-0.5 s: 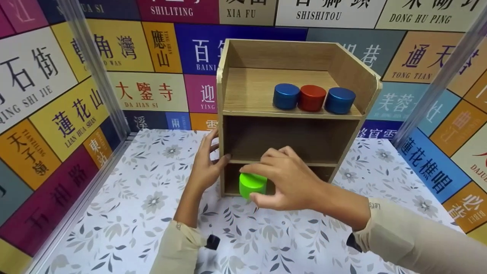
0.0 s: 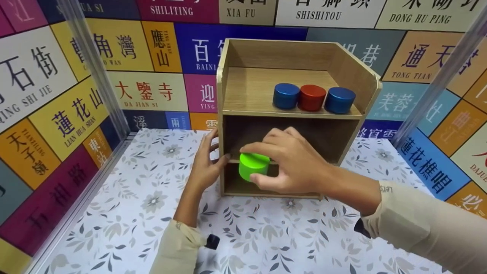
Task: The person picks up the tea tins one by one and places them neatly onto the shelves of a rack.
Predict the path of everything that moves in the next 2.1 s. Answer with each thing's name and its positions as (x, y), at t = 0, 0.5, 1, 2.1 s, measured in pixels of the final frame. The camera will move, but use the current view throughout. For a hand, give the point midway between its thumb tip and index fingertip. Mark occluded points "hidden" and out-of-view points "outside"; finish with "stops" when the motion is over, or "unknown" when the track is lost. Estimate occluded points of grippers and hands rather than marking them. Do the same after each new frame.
green round tea tin: (253, 167) (254, 128) (265, 88) (254, 95)
right hand: (251, 161) (252, 124) (263, 82) (251, 89)

